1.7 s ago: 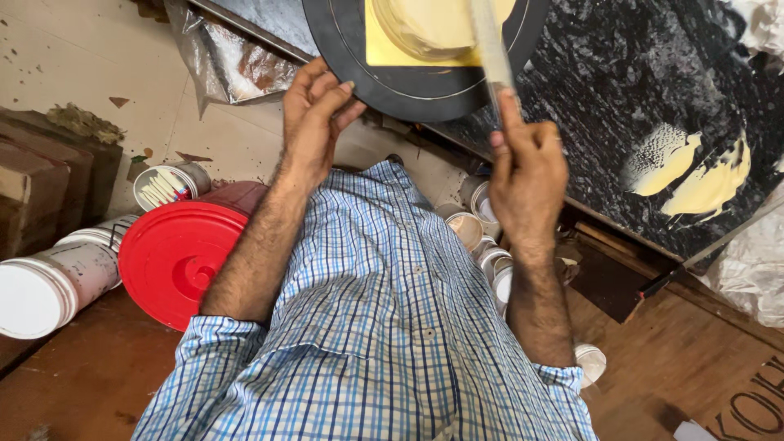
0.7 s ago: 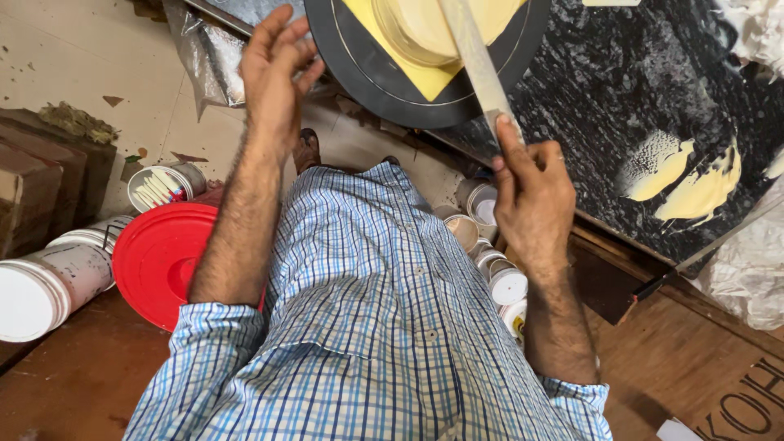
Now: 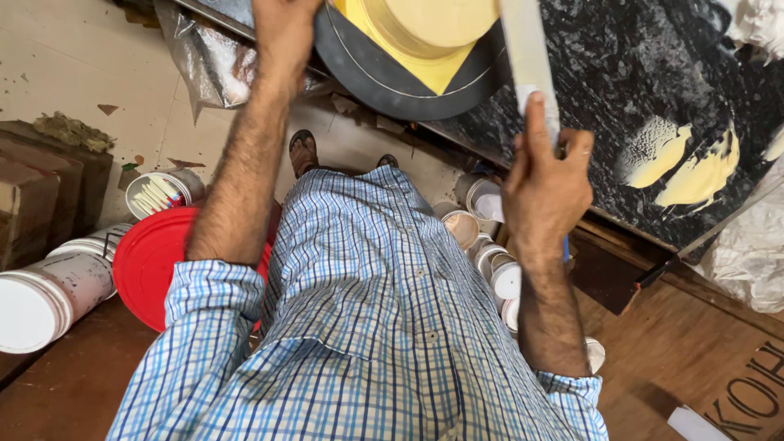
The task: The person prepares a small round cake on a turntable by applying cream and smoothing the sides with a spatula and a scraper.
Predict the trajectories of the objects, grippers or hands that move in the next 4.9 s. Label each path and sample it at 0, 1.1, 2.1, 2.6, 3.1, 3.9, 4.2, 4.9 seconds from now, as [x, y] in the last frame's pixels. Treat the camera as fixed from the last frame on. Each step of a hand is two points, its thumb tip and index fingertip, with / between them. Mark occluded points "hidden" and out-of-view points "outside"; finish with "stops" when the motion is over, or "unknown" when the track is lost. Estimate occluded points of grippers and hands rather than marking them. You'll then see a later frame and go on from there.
round dark grey turntable: [414, 49] [426, 50] [421, 55] [430, 34] [419, 13] [439, 9] [439, 9] [499, 44]
cream-frosted round cake on gold board: [431, 25] [428, 26] [429, 32] [451, 12] outside outside outside [531, 19]
long spatula with blue handle: [533, 76] [510, 67] [478, 76] [457, 69] [638, 119] [609, 165] stops
rectangular metal scraper with black grip: hidden hidden hidden hidden hidden hidden [402, 175] [566, 83]
left hand: outside outside [378, 127]/[362, 88] [407, 169]/[404, 127] [360, 136]/[357, 97] [227, 36]/[235, 41] [374, 167]/[380, 168] [372, 146]/[377, 103]
right hand: [517, 142]/[532, 104] [509, 144]/[522, 105] [479, 150]/[487, 110] [460, 151]/[468, 108] [582, 171]/[613, 156] [379, 187]/[375, 159] [392, 178]/[390, 172] [565, 120]/[580, 103]

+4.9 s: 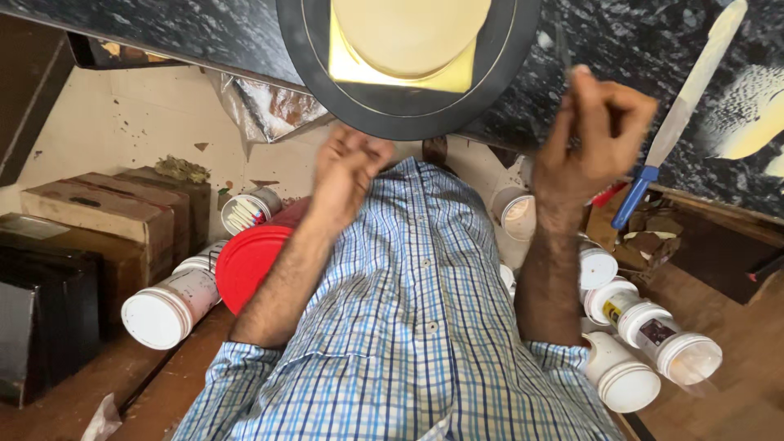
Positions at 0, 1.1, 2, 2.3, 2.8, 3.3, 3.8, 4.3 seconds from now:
round dark grey turntable: [408, 55] [419, 69] [428, 71] [430, 68] [438, 70] stops
cream-frosted round cake on gold board: [408, 32] [430, 47] [444, 49] [444, 46] [445, 50] [442, 52] [449, 51] [452, 56]
rectangular metal scraper with black grip: [564, 51] [510, 49] [515, 54] [511, 48] [509, 61] [505, 62] [499, 61] [497, 64]
left hand: [370, 160]/[369, 116] [403, 198]/[423, 160] [379, 182]/[383, 129] [371, 168]/[365, 123] [349, 144]/[328, 95] [336, 137]/[313, 92] [336, 133]/[317, 94] [340, 142]/[319, 91]
right hand: [573, 95]/[585, 72] [519, 79]/[513, 58] [522, 87]/[518, 60] [519, 90]/[517, 58] [512, 91]/[512, 64] [505, 97]/[508, 67] [499, 98]/[505, 68] [500, 106]/[505, 73]

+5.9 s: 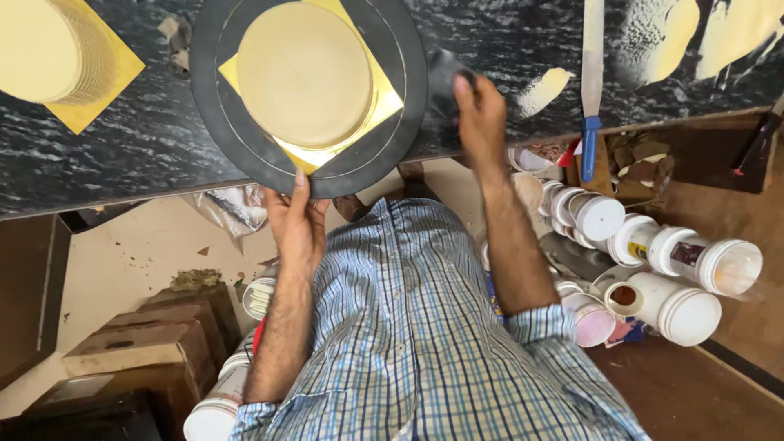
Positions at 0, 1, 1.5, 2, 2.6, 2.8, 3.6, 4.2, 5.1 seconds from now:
round dark grey turntable: [310, 83] hidden hidden [311, 166] [308, 163] [308, 162] [308, 156] [309, 155] [324, 119]
cream-frosted round cake on gold board: [306, 76] hidden hidden [286, 161] [286, 155] [286, 153] [286, 146] [291, 145] [310, 107]
white triangular comb scraper: hidden [466, 4] [366, 76] [348, 116] [353, 114] [350, 115] [354, 114] [354, 115] [509, 47]
right hand: [462, 90]/[464, 85] [480, 31]/[482, 31] [365, 85]/[363, 63] [364, 133]/[360, 115] [373, 135]/[371, 118] [373, 136]/[371, 120] [373, 137]/[370, 121] [375, 142]/[373, 125] [519, 89]/[518, 73]

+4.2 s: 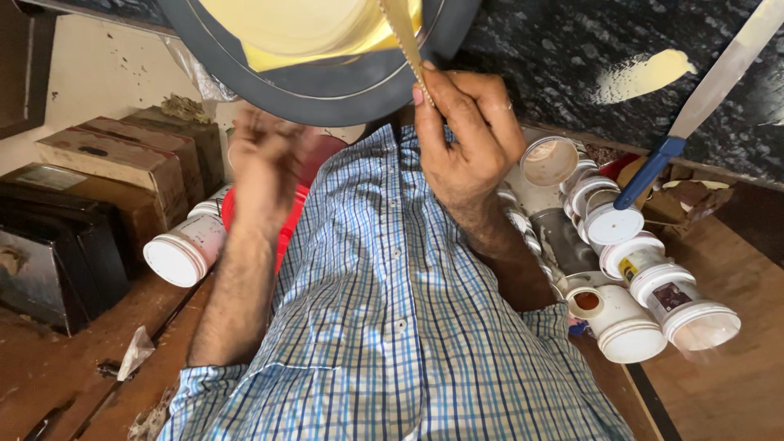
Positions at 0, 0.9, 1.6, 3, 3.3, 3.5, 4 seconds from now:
round dark grey turntable: [321, 51] [349, 13] [325, 8] hidden hidden [290, 74] [283, 65]
cream-frosted round cake on gold board: [300, 27] outside outside hidden hidden [299, 46] [289, 38]
rectangular metal scraper with black grip: hidden hidden hidden [435, 8] [406, 32] [407, 35] [407, 28]
white triangular comb scraper: [403, 37] [663, 1] hidden hidden hidden hidden hidden
left hand: [294, 142]/[274, 90] [278, 91]/[270, 77] [257, 50]/[238, 28] unknown
right hand: [417, 86]/[425, 65] [634, 74]/[647, 50] outside [458, 1]/[472, 6] [424, 13]/[435, 28] [423, 16]/[434, 25] [425, 13]/[435, 20]

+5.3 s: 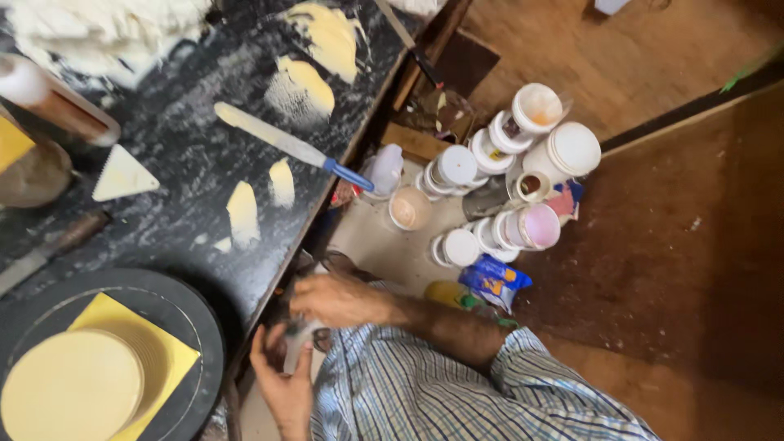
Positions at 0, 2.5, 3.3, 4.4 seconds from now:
round dark grey turntable: [104, 365] [104, 365] [104, 365] [239, 271]
cream-frosted round cake on gold board: [76, 386] [76, 386] [76, 386] [206, 276]
rectangular metal scraper with black grip: [296, 341] [313, 197] [340, 242] [290, 154]
left hand: [308, 345]/[261, 329] [324, 193]/[289, 178] [342, 258]/[312, 249] [266, 347]/[235, 329]
right hand: [310, 313]/[293, 310] outside [365, 235]/[330, 199] [301, 169]/[305, 136]

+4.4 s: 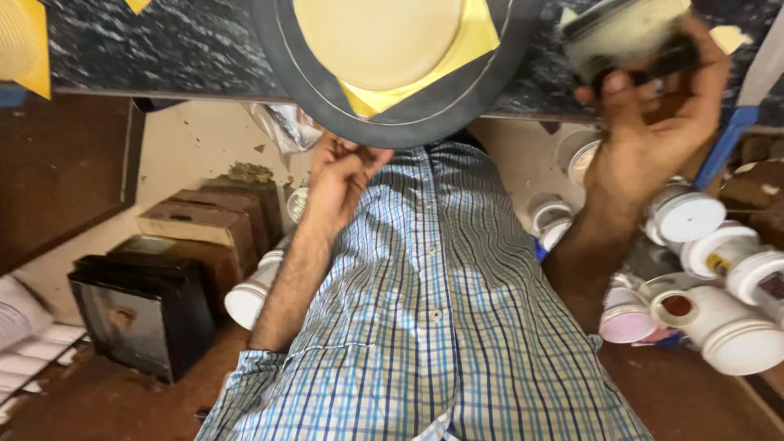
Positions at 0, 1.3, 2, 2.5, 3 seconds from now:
round dark grey turntable: [392, 59] [436, 76] [441, 61] [429, 56] [423, 62]
cream-frosted round cake on gold board: [380, 39] [412, 46] [418, 33] [407, 31] [397, 35]
rectangular metal scraper with black grip: [627, 43] [583, 77] [558, 64] [554, 57] [543, 66]
left hand: [365, 162]/[361, 120] [360, 150]/[349, 89] [378, 166]/[366, 114] [367, 160]/[357, 109] [359, 158]/[348, 106]
right hand: [611, 74]/[668, 44] [580, 104]/[606, 90] [565, 97]/[587, 85] [570, 101]/[589, 83] [565, 106]/[579, 93]

